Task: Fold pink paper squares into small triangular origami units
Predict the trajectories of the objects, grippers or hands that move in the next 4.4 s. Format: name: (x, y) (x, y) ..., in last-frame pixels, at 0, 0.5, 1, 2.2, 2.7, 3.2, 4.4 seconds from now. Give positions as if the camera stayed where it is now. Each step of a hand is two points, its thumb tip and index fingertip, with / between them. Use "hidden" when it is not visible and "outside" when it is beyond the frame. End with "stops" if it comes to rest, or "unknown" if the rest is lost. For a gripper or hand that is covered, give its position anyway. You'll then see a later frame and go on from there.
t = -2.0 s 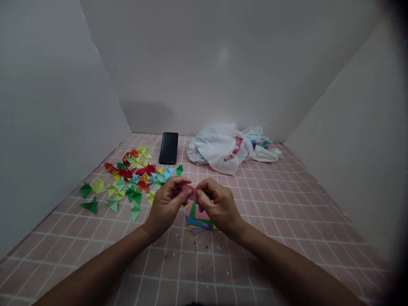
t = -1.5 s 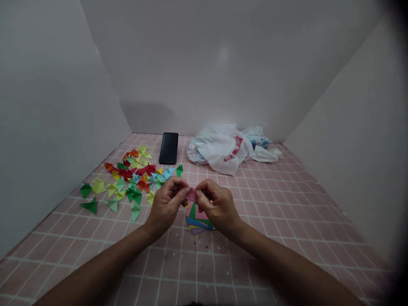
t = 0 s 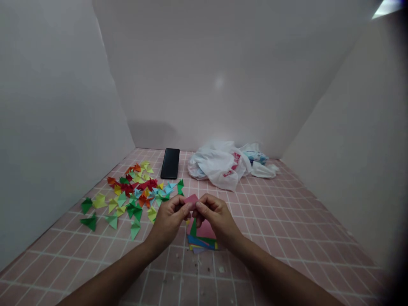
left hand: (195, 204)/(191, 212) (199, 206)/(194, 216) (201, 209)/(191, 219) (197, 207)/(190, 218) (194, 204)/(189, 213) stops

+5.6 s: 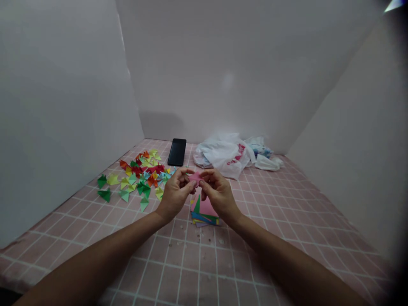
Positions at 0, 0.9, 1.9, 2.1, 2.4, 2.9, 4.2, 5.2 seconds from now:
small folded pink paper: (196, 178) (196, 179) (196, 179) (195, 180) (195, 180) (199, 178) (199, 183) (201, 188)
left hand: (199, 181)/(193, 173) (194, 177)/(193, 176) (194, 176)/(191, 178) (195, 176)/(191, 178) (195, 176)/(191, 178) (199, 181)/(198, 178) (200, 181)/(198, 182) (202, 186)/(200, 190)
right hand: (199, 181)/(201, 177) (198, 186)/(196, 179) (195, 187)/(194, 181) (195, 188)/(194, 181) (195, 189)/(194, 181) (200, 182)/(201, 180) (199, 181)/(201, 182) (204, 177)/(205, 188)

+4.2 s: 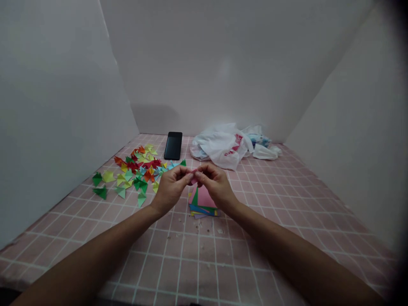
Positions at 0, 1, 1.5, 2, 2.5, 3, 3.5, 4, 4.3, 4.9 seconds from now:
left hand: (196, 174)/(194, 175) (198, 178)/(196, 182) (195, 174)/(194, 175) (194, 173)/(192, 174) (194, 173)/(195, 174) (192, 173)/(196, 167) (194, 175)/(195, 172) (195, 176)/(196, 171) (194, 173)/(192, 172) (194, 177)/(193, 172)

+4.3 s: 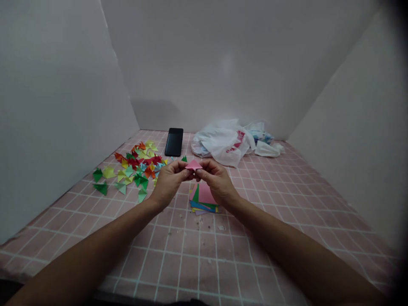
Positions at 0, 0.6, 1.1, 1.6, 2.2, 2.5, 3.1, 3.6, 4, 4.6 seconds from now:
small folded pink paper: (194, 165) (195, 169) (194, 167) (195, 169) (195, 174) (195, 174) (198, 177) (196, 171) (193, 171) (195, 167)
left hand: (195, 169)/(194, 169) (195, 174)/(194, 168) (196, 169)/(194, 166) (197, 168)/(195, 170) (197, 169)/(196, 173) (198, 170)/(194, 177) (198, 172)/(195, 181) (195, 169)/(193, 175) (193, 168)/(192, 173) (195, 169)/(193, 163)
right hand: (195, 171)/(198, 170) (195, 172)/(198, 173) (195, 172)/(198, 174) (196, 169)/(198, 173) (197, 169)/(199, 175) (196, 171)/(199, 179) (198, 166)/(201, 179) (199, 169)/(202, 179) (197, 171)/(199, 179) (198, 168)/(200, 175)

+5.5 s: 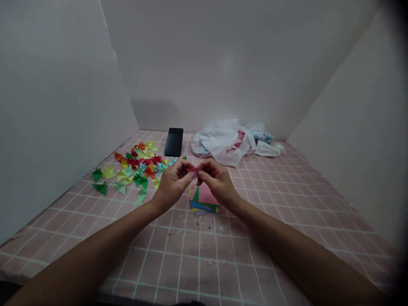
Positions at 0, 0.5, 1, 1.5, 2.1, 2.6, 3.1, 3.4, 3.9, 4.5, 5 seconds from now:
small folded pink paper: (195, 172) (196, 173) (198, 176) (214, 197) (214, 199) (214, 198) (215, 193) (215, 193) (214, 197) (211, 199) (212, 201)
left hand: (196, 173)/(194, 170) (195, 171)/(194, 171) (197, 172)/(194, 174) (212, 194)/(210, 192) (212, 197)/(210, 196) (212, 196)/(210, 193) (209, 194)/(210, 195) (212, 194)/(208, 188) (214, 194)/(213, 198) (214, 197)/(211, 192) (212, 198)/(210, 189)
right hand: (196, 172)/(199, 171) (197, 172)/(201, 171) (199, 173)/(203, 173) (215, 194)/(219, 194) (217, 196)/(219, 195) (218, 196)/(219, 194) (219, 193)/(220, 188) (216, 198)/(218, 188) (216, 200)/(215, 191) (214, 199)/(215, 197) (215, 199)/(218, 201)

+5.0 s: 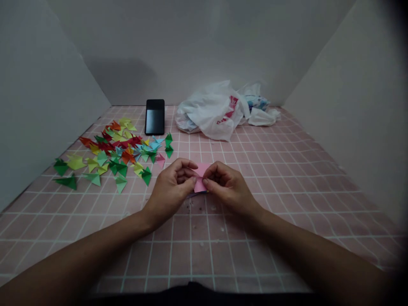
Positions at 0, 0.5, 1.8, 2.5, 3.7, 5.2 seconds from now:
right hand: (204, 180)/(207, 182) (206, 181)/(206, 183) (206, 183)/(207, 191) (204, 174)/(204, 181) (199, 182)/(201, 184) (204, 178)/(205, 183)

